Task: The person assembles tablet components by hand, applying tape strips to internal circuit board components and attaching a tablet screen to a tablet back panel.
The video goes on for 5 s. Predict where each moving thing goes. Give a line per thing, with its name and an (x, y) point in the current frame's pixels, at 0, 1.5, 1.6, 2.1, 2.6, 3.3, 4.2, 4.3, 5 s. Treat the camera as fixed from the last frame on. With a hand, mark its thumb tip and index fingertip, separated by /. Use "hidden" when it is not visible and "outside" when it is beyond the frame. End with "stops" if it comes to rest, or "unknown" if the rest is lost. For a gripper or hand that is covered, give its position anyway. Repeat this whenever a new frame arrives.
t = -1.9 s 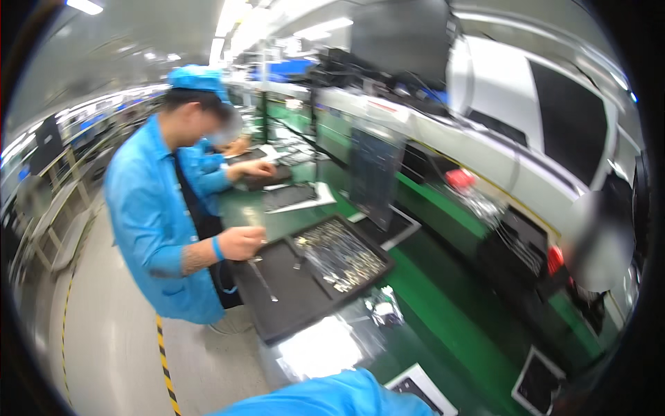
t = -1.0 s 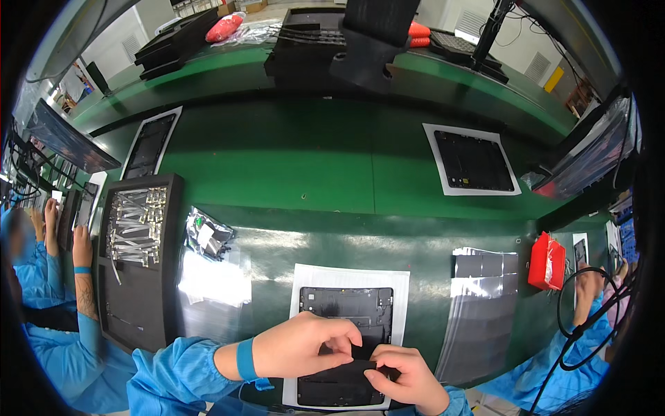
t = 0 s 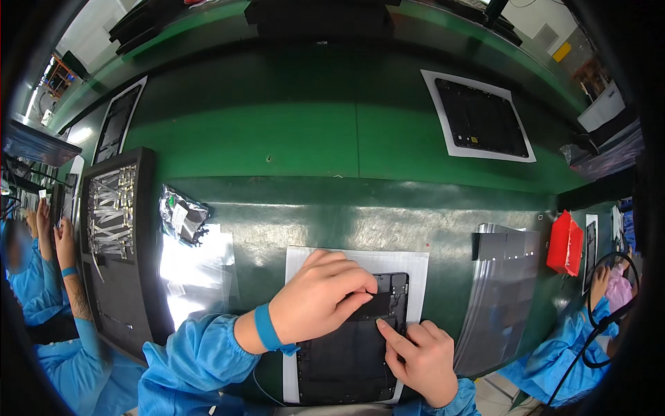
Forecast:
black tablet panel on white foam sheet: (350, 341) (350, 341) (350, 341) (350, 341) (350, 341) (350, 341) (350, 341) (350, 341) (378, 314)
black tape strip: (372, 305) (374, 306) (374, 306) (367, 305) (364, 296) (372, 288) (372, 288) (372, 288) hidden
small black and cream pressing tool: hidden hidden hidden hidden hidden (433, 343) (371, 300) (396, 301) hidden
left hand: (366, 295)/(367, 292) (367, 297)/(369, 295) (368, 297)/(368, 295) (365, 297)/(364, 296) (353, 303)/(374, 290) (356, 306)/(384, 263) (333, 241)/(342, 228) (340, 247)/(349, 235) (370, 275)/(364, 263)

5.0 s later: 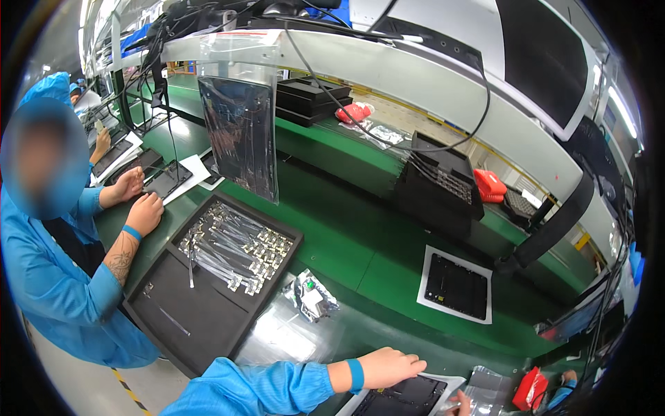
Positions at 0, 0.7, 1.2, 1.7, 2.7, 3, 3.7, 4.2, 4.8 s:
black tablet panel on white foam sheet: (400, 404) (420, 308) (407, 253) (413, 295) (410, 266) (414, 270) (389, 256) stops
black tablet panel on white foam sheet: (457, 286) (457, 286) (457, 286) (457, 286) (457, 286) (415, 390) (410, 402) (415, 392) (415, 392)
left hand: (408, 377)/(408, 370) (405, 300)/(412, 290) (403, 273)/(404, 279) (387, 284)/(386, 288) (398, 253)/(396, 244) (399, 275)/(402, 261) (422, 361)/(418, 353) (460, 392)/(474, 379) (463, 392)/(478, 380)
right hand: (449, 410)/(462, 405) (460, 315)/(455, 315) (488, 291)/(496, 289) (478, 317)/(480, 305) outside outside outside outside outside/(452, 415)

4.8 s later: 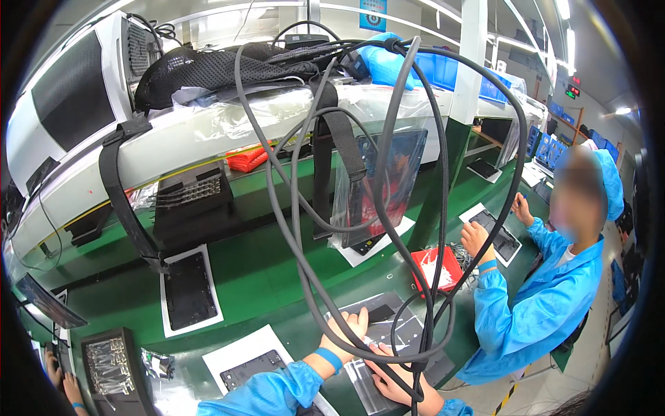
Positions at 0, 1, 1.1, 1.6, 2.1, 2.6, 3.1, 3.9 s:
black tablet panel on white foam sheet: (262, 385) (262, 385) (262, 385) (262, 385) (262, 385) (267, 396) (280, 402) (280, 402)
black tape strip: hidden (318, 394) (318, 395) outside (260, 368) (262, 371) (268, 372) (274, 374)
left hand: (359, 333)/(362, 313) outside/(304, 407) outside/(304, 409) outside/(281, 409) (253, 371)/(245, 363) (255, 372)/(248, 366) (264, 373)/(259, 369) (268, 375)/(264, 372)
right hand: (376, 377)/(366, 361) (329, 396)/(323, 406) (330, 399)/(325, 404) outside (312, 394)/(288, 375) (311, 394)/(298, 368) (319, 400)/(291, 385) (319, 401)/(291, 386)

